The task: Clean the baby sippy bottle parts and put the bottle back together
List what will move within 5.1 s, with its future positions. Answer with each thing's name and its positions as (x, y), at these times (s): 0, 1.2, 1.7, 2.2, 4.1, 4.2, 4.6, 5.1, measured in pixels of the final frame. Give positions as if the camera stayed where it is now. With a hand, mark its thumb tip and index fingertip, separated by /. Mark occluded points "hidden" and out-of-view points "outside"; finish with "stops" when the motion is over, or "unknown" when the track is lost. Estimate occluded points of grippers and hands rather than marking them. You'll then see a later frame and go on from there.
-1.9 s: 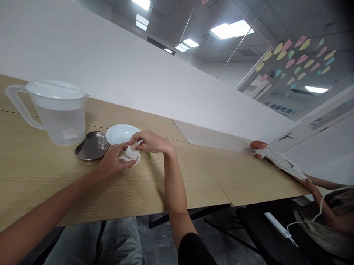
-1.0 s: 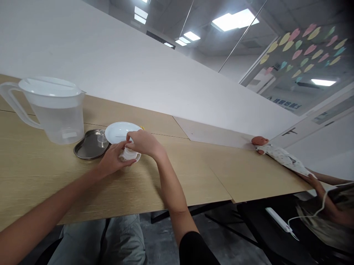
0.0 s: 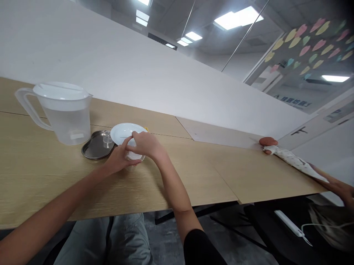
left hand: (141, 161)/(135, 137) (141, 159)/(135, 138) (141, 158)/(137, 142) (141, 158)/(137, 143) (155, 237)/(158, 241) (154, 236)/(156, 234) (160, 250)/(154, 253) (137, 257)/(137, 261)
right hand: (130, 147)/(133, 140) (151, 176)/(150, 171) (153, 244)/(148, 246) outside unknown

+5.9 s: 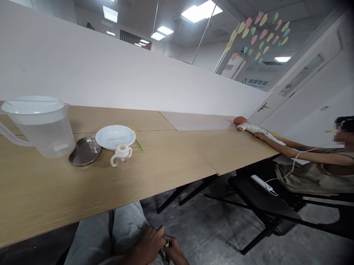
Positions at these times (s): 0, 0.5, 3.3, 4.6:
left hand: (158, 247)/(164, 246) (159, 251)/(164, 236) (135, 257)/(144, 247) (95, 148)/(93, 140)

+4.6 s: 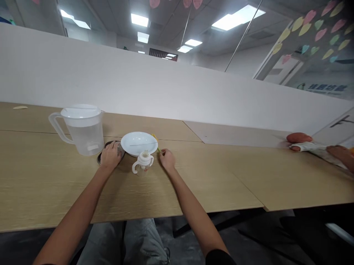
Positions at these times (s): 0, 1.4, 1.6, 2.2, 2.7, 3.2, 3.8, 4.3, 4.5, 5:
clear dome bottle cap: (118, 148) (116, 147) (117, 147) (117, 147) (121, 139) (144, 151) stops
left hand: (119, 151)/(119, 144) (118, 149)/(116, 143) (118, 149)/(116, 143) (118, 149)/(116, 142) (124, 141)/(119, 131) (146, 156)/(145, 145) (147, 158)/(143, 143) (145, 159)/(143, 148) stops
right hand: (161, 152)/(161, 151) (164, 154)/(162, 154) (164, 154)/(162, 154) (164, 155)/(164, 151) (161, 155)/(161, 151) (161, 156)/(161, 152) (163, 149)/(164, 146) (148, 157)/(149, 144) stops

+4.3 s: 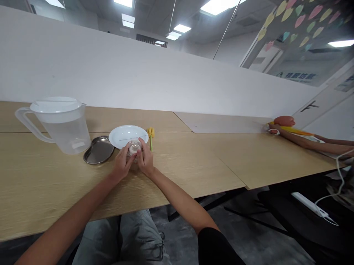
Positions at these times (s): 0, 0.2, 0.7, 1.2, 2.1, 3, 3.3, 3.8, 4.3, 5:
clear dome bottle cap: (134, 146) (135, 146) (135, 147) (136, 147) (137, 147) (139, 147) (139, 147) (160, 135) (149, 136) (141, 140)
left hand: (135, 153)/(133, 142) (136, 154)/(134, 142) (135, 153)/(133, 142) (135, 153)/(134, 143) (139, 158)/(132, 142) stops
right hand: (138, 151)/(138, 138) (140, 151)/(140, 138) (139, 152)/(140, 138) (139, 152)/(139, 138) (133, 152)/(139, 139) (135, 150)/(139, 140) (135, 150)/(139, 138) (155, 136)/(163, 128) (150, 142)/(149, 131) (146, 141)/(142, 135)

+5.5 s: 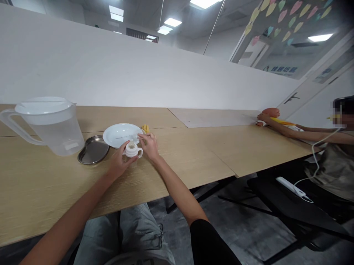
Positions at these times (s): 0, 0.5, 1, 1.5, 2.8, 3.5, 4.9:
white screw collar with nipple: (132, 147) (131, 148) (131, 148) (131, 147) (131, 146) (133, 149) (134, 127)
clear dome bottle cap: (136, 138) (134, 140) (133, 140) hidden (121, 139) stops
right hand: (140, 139)/(136, 136) (139, 141)/(134, 137) (141, 143)/(133, 138) (137, 149)/(131, 142) (145, 133)/(146, 128) (137, 152)/(132, 148) (131, 133)/(133, 129)

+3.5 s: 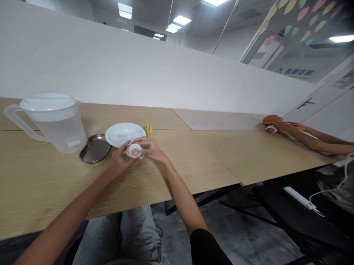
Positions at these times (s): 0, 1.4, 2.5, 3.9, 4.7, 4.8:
white screw collar with nipple: (135, 150) (137, 128) (132, 137) (132, 137) (139, 131) (139, 132)
right hand: (138, 155)/(133, 149) (133, 134)/(136, 130) (130, 137)/(133, 135) (129, 140)/(134, 135) (136, 133)/(139, 128) (135, 135)/(138, 130)

